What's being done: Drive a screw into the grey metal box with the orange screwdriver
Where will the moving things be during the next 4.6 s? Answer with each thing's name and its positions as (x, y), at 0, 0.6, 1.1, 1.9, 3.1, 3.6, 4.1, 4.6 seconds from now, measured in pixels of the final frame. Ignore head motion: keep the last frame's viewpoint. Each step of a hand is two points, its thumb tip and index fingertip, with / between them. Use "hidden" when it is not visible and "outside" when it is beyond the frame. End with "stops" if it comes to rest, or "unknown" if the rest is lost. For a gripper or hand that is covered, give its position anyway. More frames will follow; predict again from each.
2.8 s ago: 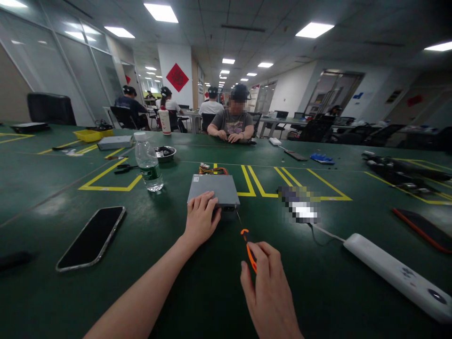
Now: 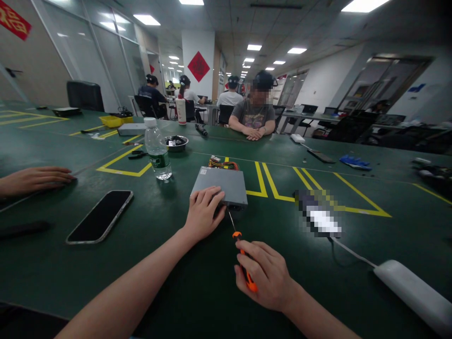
orange and black screwdriver: (240, 247) (227, 250) stops
right hand: (241, 266)/(235, 262) (221, 304)/(219, 267) (220, 308)/(225, 271) (220, 293)/(215, 272) (222, 297)/(226, 280) stops

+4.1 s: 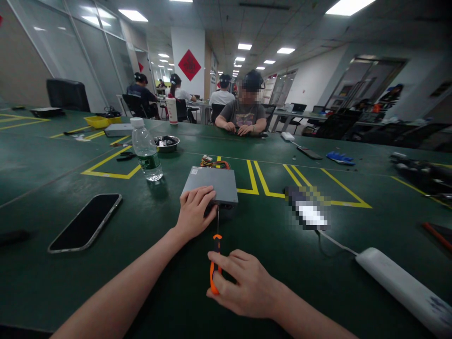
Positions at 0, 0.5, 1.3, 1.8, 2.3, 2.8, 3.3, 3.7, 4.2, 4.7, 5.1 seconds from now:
orange and black screwdriver: (217, 250) (217, 249) (215, 250) (218, 241) (224, 245) (225, 246) (250, 252) (248, 249) (237, 251) (241, 250) (246, 249)
right hand: (212, 290)/(214, 280) (212, 293)/(215, 279) (209, 295)/(207, 275) (218, 275)/(211, 262) (226, 263)/(225, 248) (226, 267)/(223, 251) (251, 273)/(249, 256) (250, 270)/(249, 254) (233, 273)/(232, 255) (242, 273)/(244, 255) (250, 272)/(243, 256)

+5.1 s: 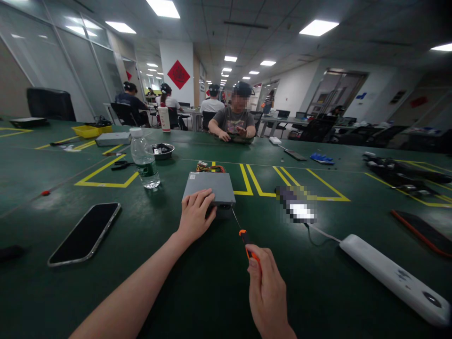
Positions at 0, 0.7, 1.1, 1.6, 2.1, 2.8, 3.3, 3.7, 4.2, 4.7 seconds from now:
orange and black screwdriver: (246, 242) (240, 243) (248, 239) (242, 237) (239, 238) (238, 239) (240, 239) (240, 238) (232, 240) (235, 246)
right hand: (251, 261)/(244, 249) (239, 265)/(241, 245) (253, 262)/(254, 242) (245, 267)/(244, 247) (244, 271)/(244, 253) (239, 270)/(240, 255) (241, 269)/(240, 248) (241, 269)/(239, 250) (229, 273)/(230, 256) (237, 269)/(244, 258)

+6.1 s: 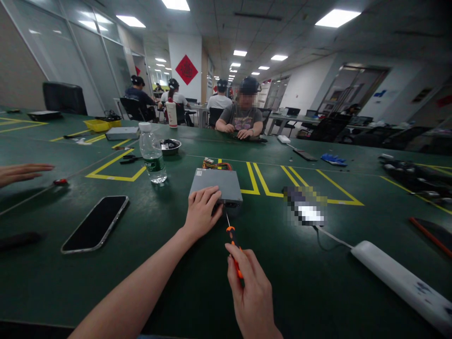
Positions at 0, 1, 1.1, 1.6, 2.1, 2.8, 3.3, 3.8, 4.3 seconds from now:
orange and black screwdriver: (233, 240) (230, 240) (234, 237) (234, 234) (233, 236) (234, 237) (237, 234) (232, 229) (233, 242)
right hand: (234, 262)/(225, 247) (228, 259)/(230, 240) (236, 257)/(236, 237) (235, 259)/(233, 240) (235, 258)/(233, 237) (232, 261)/(234, 244) (240, 256)/(240, 236) (239, 254)/(229, 245) (237, 290)/(233, 261)

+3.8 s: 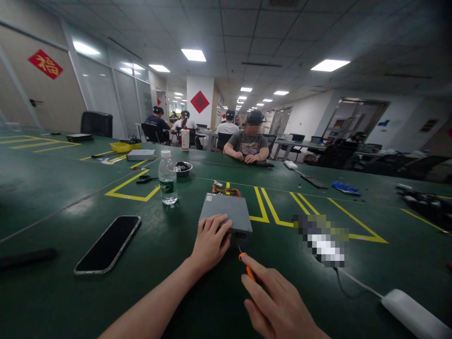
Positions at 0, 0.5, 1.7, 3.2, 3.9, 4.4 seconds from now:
orange and black screwdriver: (244, 262) (244, 276) stops
right hand: (251, 291)/(241, 279) (250, 337)/(245, 300) (243, 329)/(243, 302) (243, 329)/(236, 302) (245, 329)/(243, 304) (242, 327)/(243, 306)

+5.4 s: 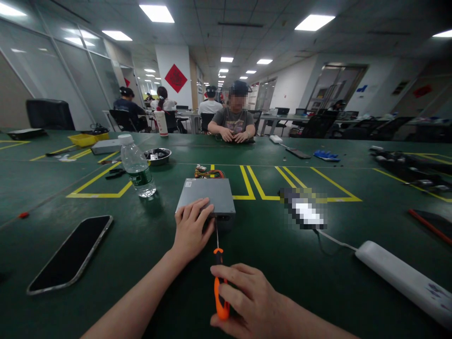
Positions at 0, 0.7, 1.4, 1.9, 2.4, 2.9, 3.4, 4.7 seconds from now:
orange and black screwdriver: (219, 264) (214, 266) (217, 266) (217, 266) (228, 257) (220, 262) (217, 262) (218, 265)
right hand: (219, 327)/(216, 294) (213, 323)/(203, 298) (214, 318)/(217, 297) (214, 321)/(214, 297) (232, 282)/(227, 266) (213, 286)/(220, 266) (219, 287)/(216, 267) (218, 293)/(220, 265)

